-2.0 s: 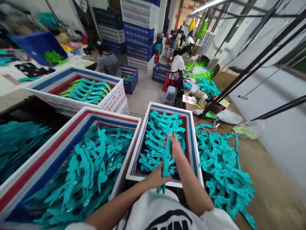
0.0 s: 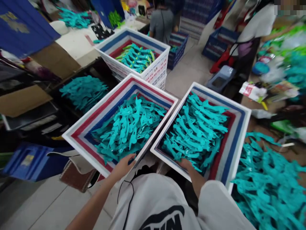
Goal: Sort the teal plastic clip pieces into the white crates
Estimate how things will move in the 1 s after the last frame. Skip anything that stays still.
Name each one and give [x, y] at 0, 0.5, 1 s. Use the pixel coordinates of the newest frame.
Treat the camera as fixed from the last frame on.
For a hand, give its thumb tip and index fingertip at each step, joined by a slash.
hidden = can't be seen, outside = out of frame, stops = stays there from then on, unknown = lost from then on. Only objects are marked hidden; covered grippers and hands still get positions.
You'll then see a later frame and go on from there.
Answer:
teal plastic clip piece: [184, 155] [211, 140] [207, 128]
left hand: [136, 161]/[137, 158] [201, 176]/[201, 149] [202, 169]/[201, 141]
right hand: [174, 159]/[181, 162] [201, 163]/[199, 146] [204, 158]/[206, 145]

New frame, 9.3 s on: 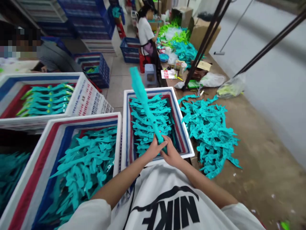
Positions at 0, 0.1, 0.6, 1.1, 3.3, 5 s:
teal plastic clip piece: [145, 105] [136, 109] [97, 138] [81, 137] hidden hidden
teal plastic clip piece: [147, 105] [139, 107] [162, 111] [199, 105] hidden hidden
left hand: [166, 141]/[163, 132] [164, 142]/[161, 134] [118, 139]/[118, 144] [130, 160]/[123, 158] [108, 139]/[105, 137] [129, 154]/[130, 135]
right hand: [161, 149]/[161, 135] [157, 152]/[157, 137] [166, 141]/[167, 129] [193, 120]/[193, 113] [173, 138]/[170, 140] [137, 156]/[132, 144]

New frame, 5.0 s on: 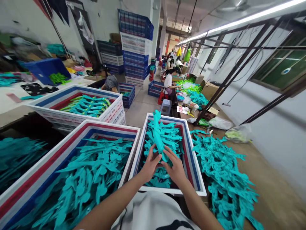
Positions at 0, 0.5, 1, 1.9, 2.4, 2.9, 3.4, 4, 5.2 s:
teal plastic clip piece: [157, 135] [130, 121] [93, 161] hidden hidden hidden hidden hidden hidden
teal plastic clip piece: [160, 135] [177, 123] hidden hidden hidden hidden hidden hidden hidden
teal plastic clip piece: hidden hidden hidden [158, 157] [146, 135] hidden hidden hidden hidden
teal plastic clip piece: hidden hidden hidden [159, 157] [148, 135] [208, 144] hidden hidden hidden
teal plastic clip piece: hidden hidden hidden hidden hidden hidden [160, 165] [153, 150] [115, 144]
left hand: [162, 155]/[158, 143] [141, 146]/[137, 135] [121, 159]/[115, 157] [142, 174]/[133, 165] [152, 156]/[152, 148] unknown
right hand: [162, 162]/[161, 151] [191, 143]/[187, 142] [201, 163]/[199, 166] [159, 161]/[160, 156] [155, 165]/[154, 153] [215, 159]/[209, 156] [164, 166]/[165, 159] [161, 179]/[160, 168] [185, 156]/[182, 159]

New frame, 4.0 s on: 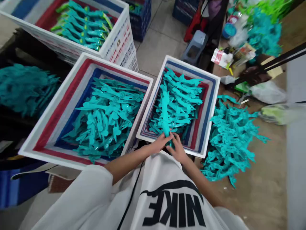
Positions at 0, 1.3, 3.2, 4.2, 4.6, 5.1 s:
teal plastic clip piece: [165, 114] [122, 96] hidden hidden hidden hidden
teal plastic clip piece: hidden hidden hidden hidden [156, 121] [129, 128]
teal plastic clip piece: hidden hidden hidden hidden [158, 121] [149, 122]
left hand: [172, 136]/[173, 131] [138, 103]/[138, 101] [137, 102]/[134, 97] [157, 138]/[156, 132] [165, 141]/[167, 130] [139, 145]/[142, 127]
right hand: [168, 143]/[169, 132] [199, 127]/[195, 128] [248, 147]/[241, 139] unknown

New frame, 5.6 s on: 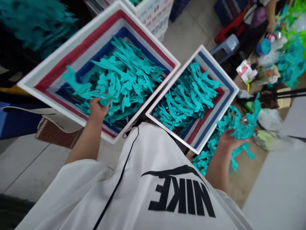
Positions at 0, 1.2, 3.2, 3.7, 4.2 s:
teal plastic clip piece: hidden hidden [197, 98] [108, 81] hidden
left hand: [103, 95]/[103, 92] [185, 127]/[184, 124] [196, 121]/[197, 109] [120, 90]/[116, 86] [136, 121]/[131, 117]
right hand: [246, 137]/[235, 127] [180, 130]/[188, 120] [181, 124]/[192, 110] unknown

